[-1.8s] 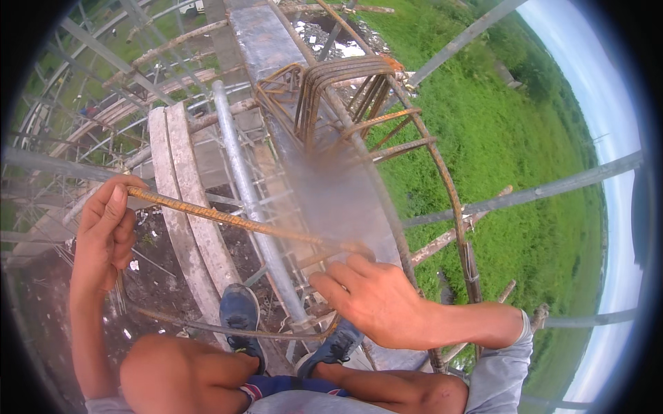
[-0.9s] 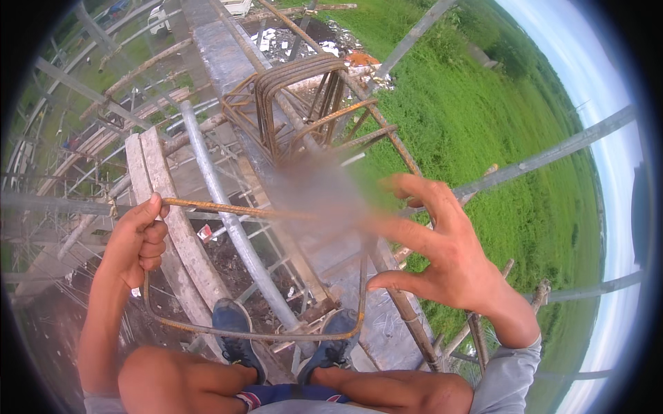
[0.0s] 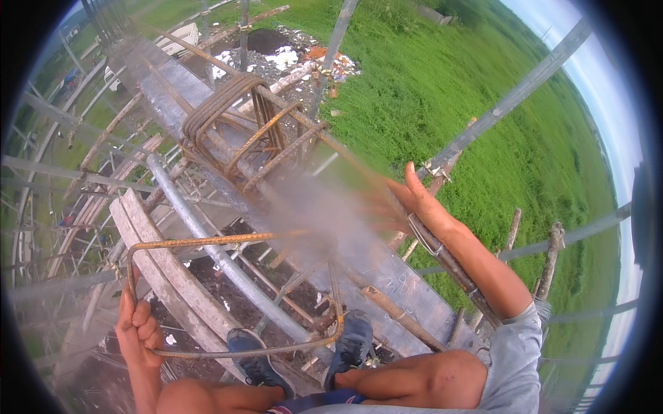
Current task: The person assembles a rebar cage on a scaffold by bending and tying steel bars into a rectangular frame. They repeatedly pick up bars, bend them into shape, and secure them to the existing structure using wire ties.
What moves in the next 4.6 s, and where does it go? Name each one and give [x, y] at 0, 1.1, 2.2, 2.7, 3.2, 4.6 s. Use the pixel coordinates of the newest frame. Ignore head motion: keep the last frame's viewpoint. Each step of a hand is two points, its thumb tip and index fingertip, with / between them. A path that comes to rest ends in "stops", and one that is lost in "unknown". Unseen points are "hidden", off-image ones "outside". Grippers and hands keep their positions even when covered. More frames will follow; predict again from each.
rectangular rebar stirrup: [234, 296] [229, 290] [238, 288] [226, 283] [237, 262] [267, 193]
left hand: [122, 296]/[128, 275] [134, 282]/[143, 262] [128, 291]/[144, 270] [131, 283]/[144, 269] [132, 255]/[147, 236] [138, 180]/[160, 163]
right hand: [411, 161]/[375, 177] [310, 326]/[289, 295] [329, 338]/[263, 306] [337, 334]/[281, 307] [393, 186]/[365, 183] [403, 155]/[346, 217]

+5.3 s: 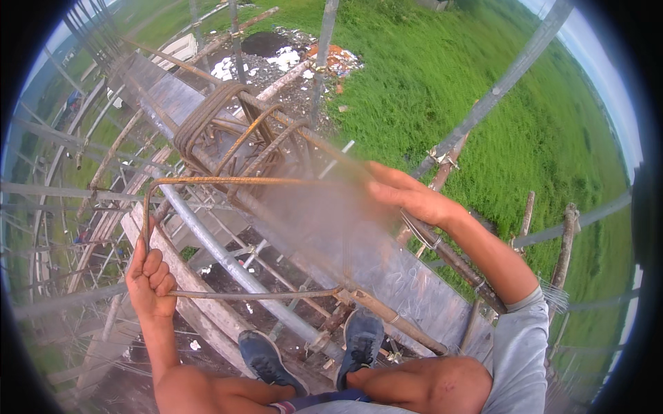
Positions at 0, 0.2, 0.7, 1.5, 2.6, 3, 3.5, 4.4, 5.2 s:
rectangular rebar stirrup: [254, 238] [251, 238] [256, 238] [266, 226] [298, 224] [302, 220] [316, 218] [349, 203] [395, 238]
left hand: [137, 241]/[149, 220] [142, 242]/[155, 222] [151, 241]/[166, 224] [159, 240]/[177, 227] [195, 248]/[220, 284] [149, 246]/[200, 243] [150, 265]/[189, 234] [241, 235]/[284, 243] [404, 231]/[413, 207]
right hand: [367, 182]/[349, 176] [346, 235]/[325, 218] [346, 243]/[321, 214] [379, 224]/[350, 196] [375, 109]/[376, 151] [371, 111]/[377, 155] [369, 96]/[367, 144] [393, 101]/[387, 132] [440, 149]/[393, 177]

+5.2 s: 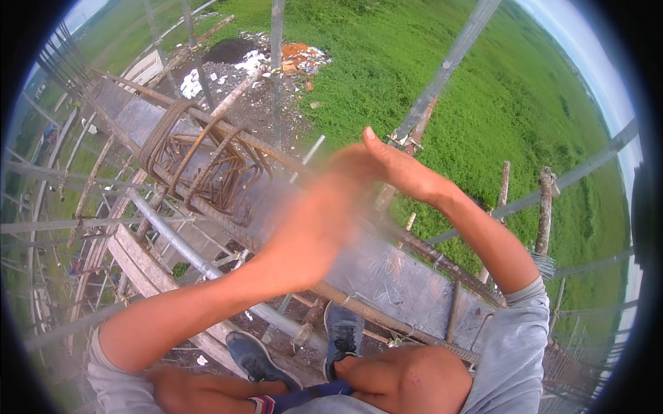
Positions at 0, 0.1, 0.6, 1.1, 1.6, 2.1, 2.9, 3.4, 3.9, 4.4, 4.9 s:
rectangular rebar stirrup: [337, 223] [351, 239] [346, 252] [354, 262] [356, 261] [373, 268] [327, 242] [366, 260] [484, 340] [488, 345] [498, 336]
left hand: [341, 214]/[350, 191] [358, 227]/[361, 200] [356, 228]/[353, 206] [351, 200]/[347, 168] [263, 292]/[278, 264] [297, 290]/[297, 266] [399, 222]/[387, 185] [448, 233]/[405, 222] [530, 326]/[525, 295] [525, 343]/[516, 316] [512, 277]/[512, 235]
right hand: [368, 130]/[333, 165] [381, 184]/[351, 189] [388, 218]/[389, 192] [356, 214]/[363, 201] [362, 224]/[366, 204] [375, 233]/[386, 207] [311, 288]/[339, 275] [342, 293]/[338, 292] [447, 336]/[435, 344] [462, 347]/[460, 346] [419, 348]/[417, 347]

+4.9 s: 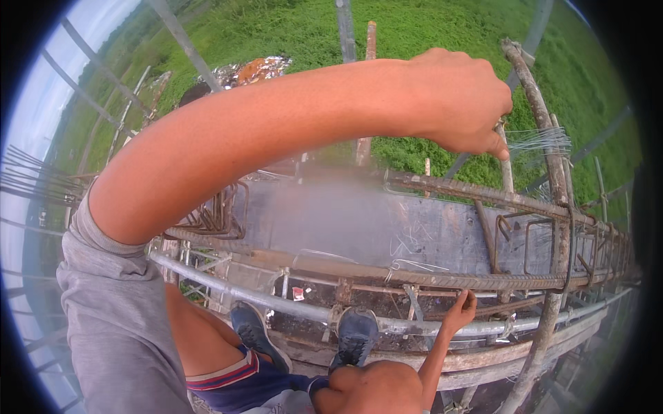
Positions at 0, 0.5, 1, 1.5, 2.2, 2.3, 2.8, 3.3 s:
rectangular rebar stirrup: [223, 212] [189, 199] [284, 210] [276, 210] [441, 232] [477, 236] [531, 244] [520, 242]
left hand: [499, 158]/[475, 110] [181, 183]/[167, 179] [309, 157]/[294, 170] [267, 170]/[269, 191] [498, 219]/[475, 236] [526, 222]/[505, 232] [542, 238]/[533, 215] [173, 186]/[146, 189]
right hand: [466, 291]/[464, 290] [255, 217]/[263, 215] [333, 222]/[326, 215] [339, 231]/[331, 227] [428, 238]/[418, 231] [453, 248]/[445, 239] [501, 278]/[504, 279] [308, 229]/[303, 230]

